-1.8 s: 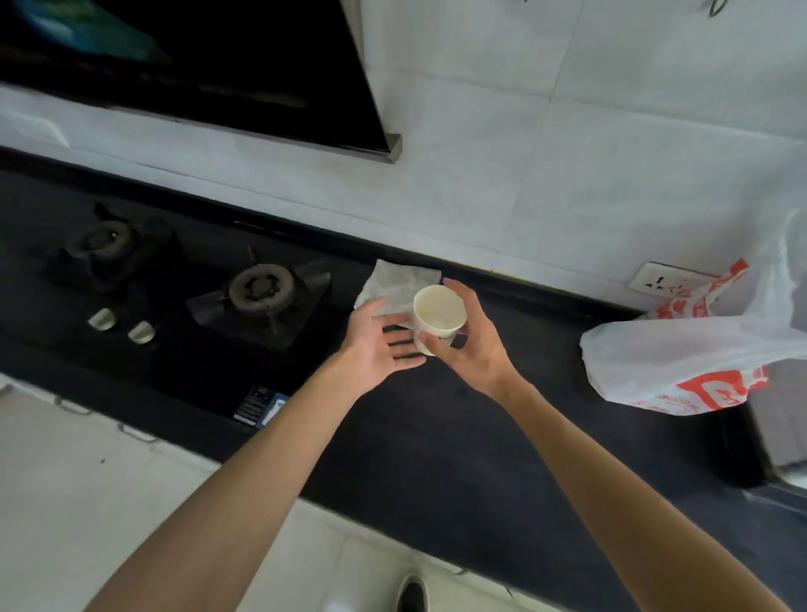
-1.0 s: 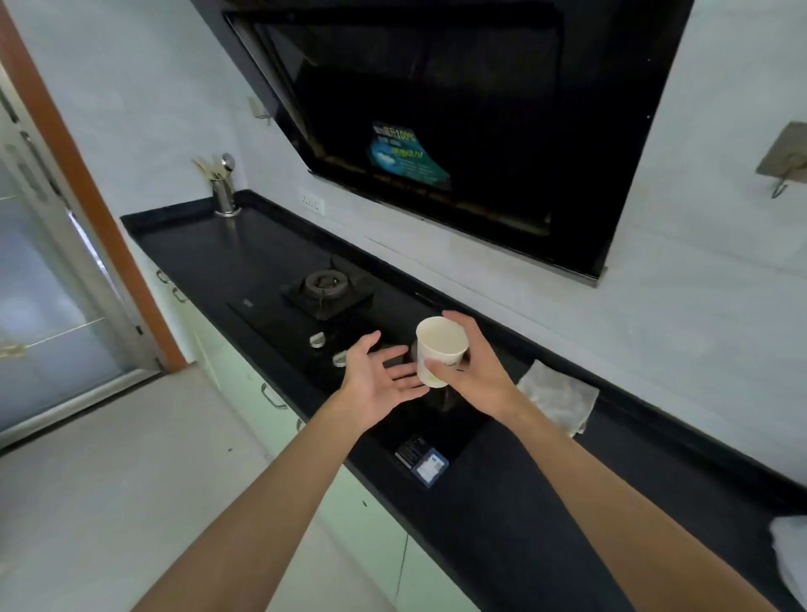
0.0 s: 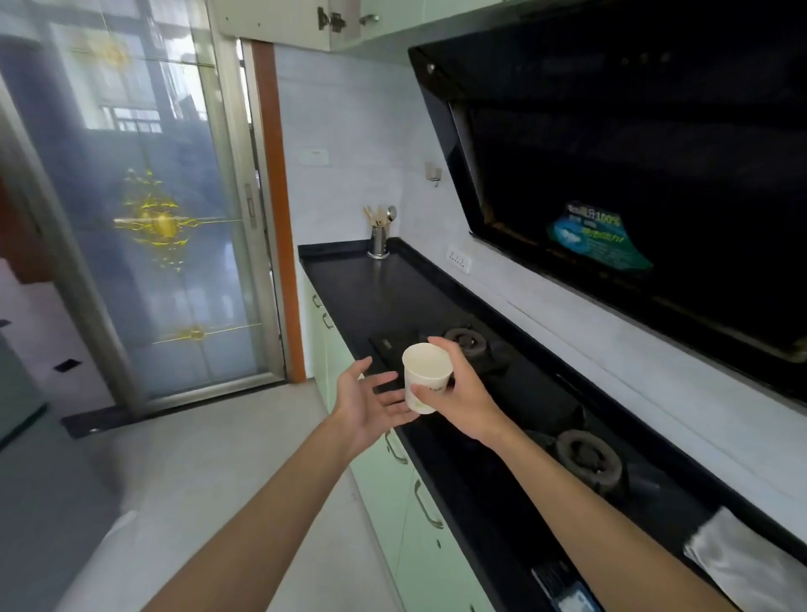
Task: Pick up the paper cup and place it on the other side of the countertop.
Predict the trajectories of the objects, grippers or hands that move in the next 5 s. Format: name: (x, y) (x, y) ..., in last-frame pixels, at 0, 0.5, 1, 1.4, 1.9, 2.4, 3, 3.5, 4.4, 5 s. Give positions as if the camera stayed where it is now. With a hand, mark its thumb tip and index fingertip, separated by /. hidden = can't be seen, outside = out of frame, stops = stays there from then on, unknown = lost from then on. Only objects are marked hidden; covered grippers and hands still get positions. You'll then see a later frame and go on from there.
white paper cup: (426, 375) (390, 309) (363, 293) (333, 272) (295, 245) (274, 237) (284, 217) (315, 210) (364, 203) (377, 226)
left hand: (379, 361)/(402, 377) (347, 313)/(368, 327) (321, 298)/(342, 312) (301, 282)/(321, 296) (272, 260)/(293, 273) (248, 248)/(271, 261) (261, 228)/(280, 240) (299, 224)/(313, 237) (373, 232)/(380, 246) (391, 256)/(393, 271)
right hand: (412, 391)/(426, 341) (378, 332)/(383, 294) (350, 315)/(356, 279) (323, 296)/(331, 264) (293, 269)/(300, 241) (269, 257)/(277, 232) (282, 236)/(288, 216) (314, 231)/(322, 214) (373, 238)/(389, 229) (384, 265)/(402, 258)

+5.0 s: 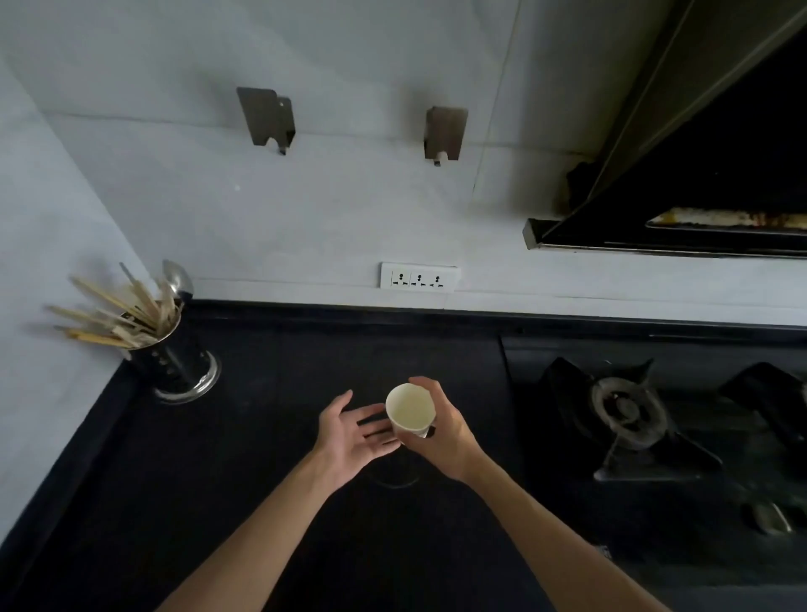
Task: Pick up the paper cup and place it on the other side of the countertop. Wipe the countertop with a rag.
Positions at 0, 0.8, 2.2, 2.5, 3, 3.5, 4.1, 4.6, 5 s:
white paper cup: (410, 411) (391, 432) (456, 472) hidden hidden hidden hidden hidden hidden
left hand: (357, 394)/(386, 413) (349, 414)/(374, 429) (780, 476)/(747, 411) outside outside outside outside outside outside
right hand: (397, 434)/(411, 382) (384, 456)/(401, 413) outside outside outside outside outside outside outside

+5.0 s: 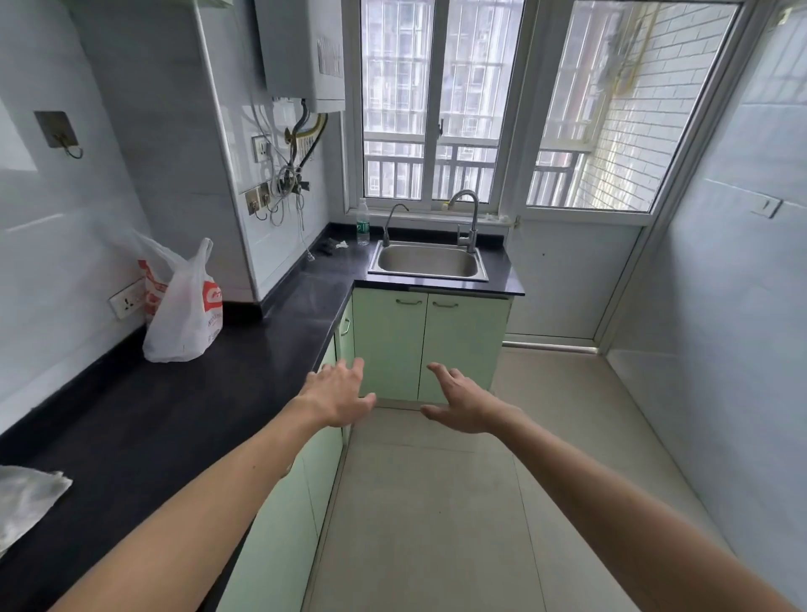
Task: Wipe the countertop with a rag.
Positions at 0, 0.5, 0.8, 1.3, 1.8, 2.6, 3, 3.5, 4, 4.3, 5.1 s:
folded light gray rag: (23, 501) (23, 501) (23, 501) (23, 501) (23, 501) (23, 501) (23, 501) (23, 501) outside (89, 443) (112, 477)
left hand: (373, 393)/(358, 367) (383, 350)/(369, 329) (381, 322)/(368, 306) (331, 308)/(320, 290) (215, 334)/(189, 321) (114, 458)/(60, 474) (141, 493)/(88, 521) (146, 504)/(89, 519) (144, 512)/(90, 525) stops
right hand: (421, 409)/(431, 364) (425, 367)/(434, 332) (423, 337)/(433, 308) (369, 307)/(376, 283) (257, 316)/(252, 294) (142, 394)/(107, 383) (149, 424)/(118, 416) (23, 491)/outside outside (73, 458)/(39, 456) (113, 485)/(69, 490)

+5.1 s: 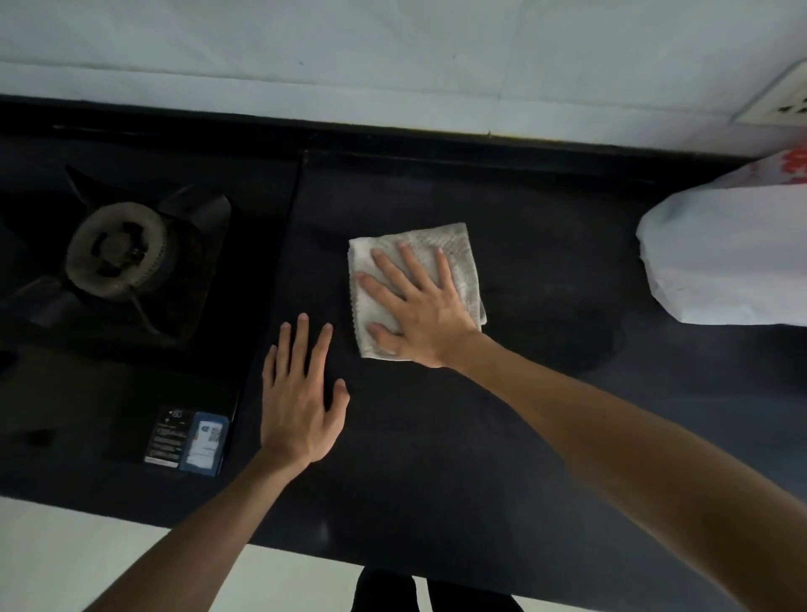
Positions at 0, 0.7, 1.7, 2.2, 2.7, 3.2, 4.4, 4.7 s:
folded light gray rag: (415, 293) (391, 329) (418, 296) (391, 235) (515, 387) (576, 412) (456, 222) (423, 333)
right hand: (373, 324)/(369, 270) (338, 364)/(340, 305) (364, 325)/(372, 271) (344, 259)/(346, 213) (467, 422)/(463, 358) (517, 433)/(532, 365) (409, 231)/(422, 190) (374, 364)/(371, 310)

